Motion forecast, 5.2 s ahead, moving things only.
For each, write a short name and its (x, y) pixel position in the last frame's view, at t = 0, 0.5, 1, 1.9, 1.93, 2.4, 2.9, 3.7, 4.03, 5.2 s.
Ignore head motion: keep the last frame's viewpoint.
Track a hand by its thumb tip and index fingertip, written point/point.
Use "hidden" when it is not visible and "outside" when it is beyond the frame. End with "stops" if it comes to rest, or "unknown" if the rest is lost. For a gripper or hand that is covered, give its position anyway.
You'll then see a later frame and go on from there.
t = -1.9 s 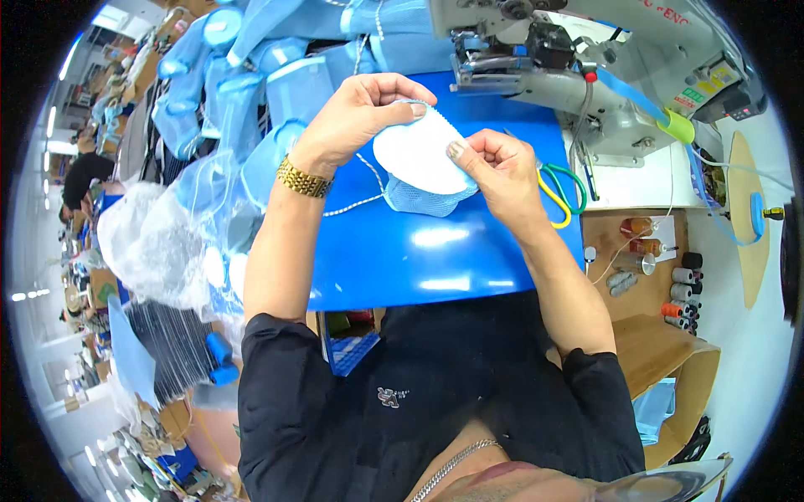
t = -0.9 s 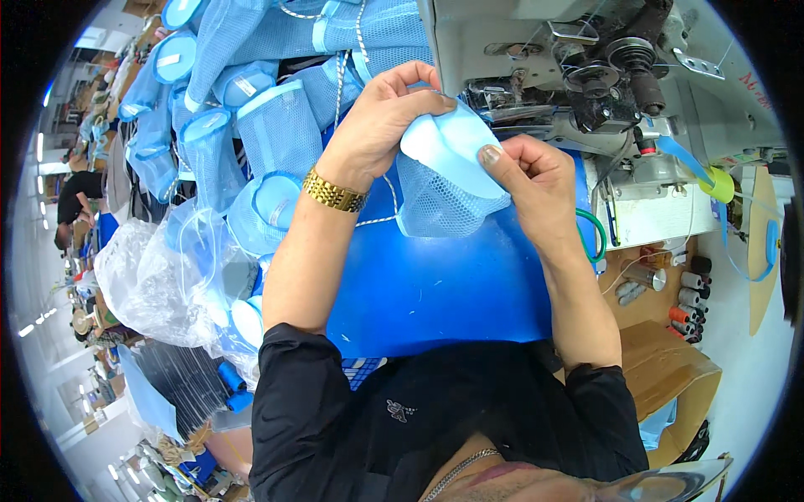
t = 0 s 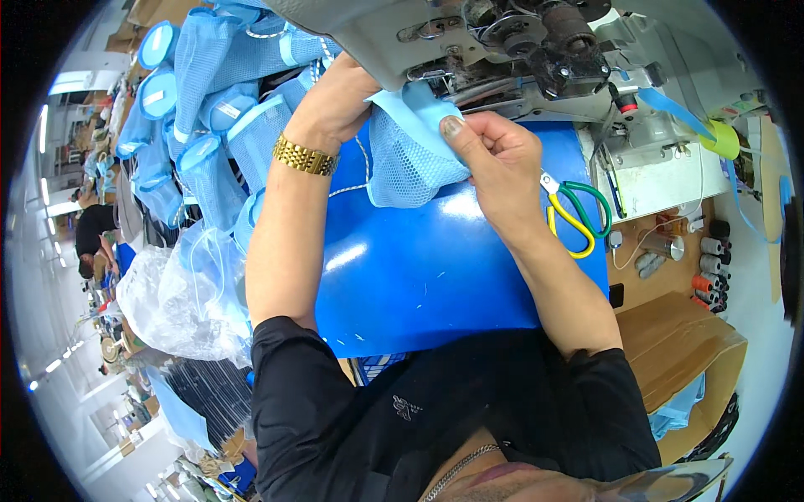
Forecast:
light blue mesh drawstring bag with round fabric base: (415, 148) (419, 148) (420, 135) (428, 117) (431, 112) (439, 99) (436, 103) (429, 109) (427, 112) (439, 100)
left hand: (404, 66)/(414, 49) (417, 63)/(429, 54) (352, 164)/(346, 152) (272, 325)/(264, 322) (268, 328)/(262, 325) (298, 363)/(299, 363) (307, 350)/(308, 350) (292, 360)/(293, 360) (295, 359)/(295, 358) (295, 367)/(296, 364)
right hand: (445, 123)/(441, 133) (452, 120)/(448, 133) (474, 104)/(469, 110) (486, 80)/(475, 82) (489, 77)/(477, 80) (501, 68)/(489, 67) unknown

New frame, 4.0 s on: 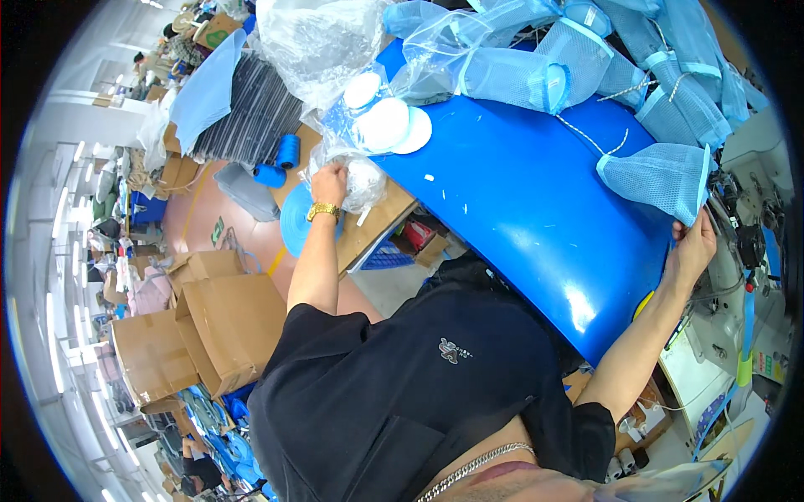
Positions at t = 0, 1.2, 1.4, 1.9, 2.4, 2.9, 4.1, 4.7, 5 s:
light blue mesh drawstring bag with round fabric base: (662, 178) (668, 182) (667, 181) (659, 174) (659, 174) (659, 174) (659, 174) (633, 182) (632, 186)
small white label strip: hidden (304, 172) (303, 172) (534, 188) (593, 226) (592, 237) (682, 254) (695, 194) (695, 196)
left hand: (344, 167)/(342, 166) (334, 172)/(335, 171) (339, 169)/(336, 166) (525, 183)/(529, 181) (571, 207)/(581, 220) (587, 208)/(587, 220) (661, 233)/(666, 228) (688, 186)/(682, 175) (687, 187)/(677, 180)
right hand: (697, 208)/(689, 200) (701, 211)/(695, 204) (702, 210)/(695, 204) (592, 242)/(602, 225) (585, 245)/(586, 243) (600, 256)/(603, 255) (673, 251)/(663, 246) (680, 197)/(671, 198) (679, 201)/(671, 201)

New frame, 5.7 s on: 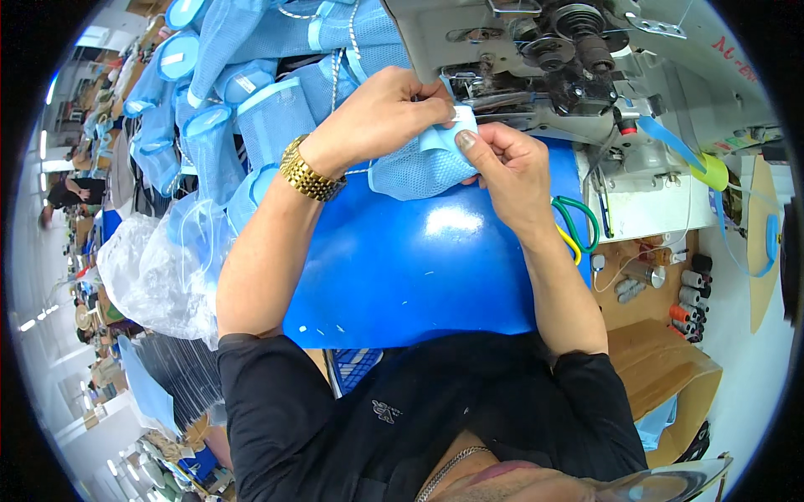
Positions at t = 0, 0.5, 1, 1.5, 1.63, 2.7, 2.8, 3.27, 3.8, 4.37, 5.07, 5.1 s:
light blue mesh drawstring bag with round fabric base: (425, 161) (425, 160) (425, 154) (425, 147) (418, 132) (436, 119) (438, 120) (442, 137) (440, 144) (438, 139) (430, 138) (430, 137)
small white label strip: (461, 115) (462, 113) (458, 108) (437, 96) (437, 96) (442, 94) (438, 94) (437, 92) (436, 89) (434, 83) (423, 81) (423, 80)
left hand: (446, 111)/(437, 120) (450, 109)/(442, 120) (451, 99)/(447, 114) (421, 85)/(416, 90) (372, 110)/(368, 113) (441, 151)/(462, 115) (438, 150)/(459, 113) (438, 136)/(464, 112) (441, 126)/(455, 111) (446, 126)/(458, 114) (423, 126)/(452, 115) (425, 126)/(452, 114)
right hand: (460, 138)/(455, 143) (463, 137)/(456, 143) (465, 126)/(456, 133) (466, 122)/(463, 134) (465, 125)/(463, 136) (451, 169)/(447, 150) (450, 171)/(444, 146) (457, 166)/(451, 137) (464, 149)/(456, 137) stops

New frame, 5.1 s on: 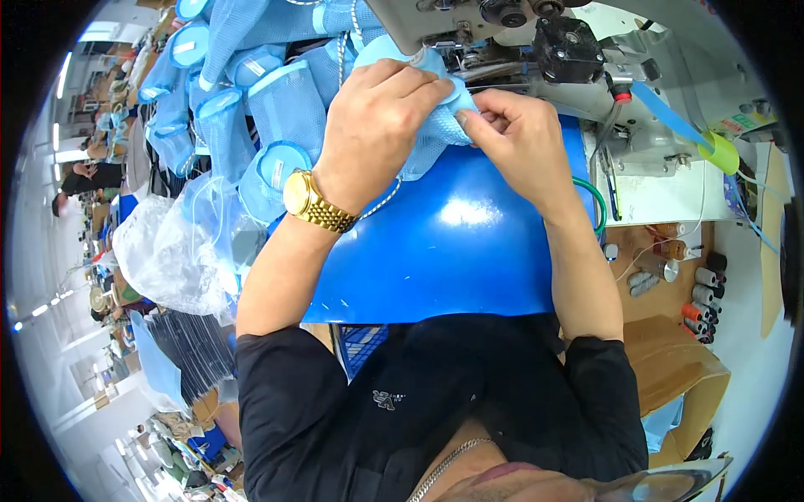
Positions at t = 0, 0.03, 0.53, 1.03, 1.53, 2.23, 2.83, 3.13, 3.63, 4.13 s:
light blue mesh drawstring bag with round fabric base: (433, 115) (433, 115) (438, 105) (439, 99) (418, 115) (437, 133) (435, 138) (439, 136) (444, 106) (438, 85)
left hand: (420, 100)/(447, 89) (421, 101)/(447, 88) (432, 103)/(453, 85) (430, 110)/(452, 87) (404, 92)/(422, 74) (413, 106)/(430, 94) (419, 105)/(438, 89) (432, 101)/(449, 87) (443, 92)/(447, 83) (446, 100)/(453, 89)
right hand: (465, 119)/(468, 113) (465, 118)/(468, 113) (468, 111)/(479, 117) (468, 111)/(482, 119) (452, 123)/(458, 107) (461, 144)/(468, 149) (455, 119)/(446, 107) (456, 112)/(451, 109) (459, 120)/(468, 134) (459, 117)/(475, 132)

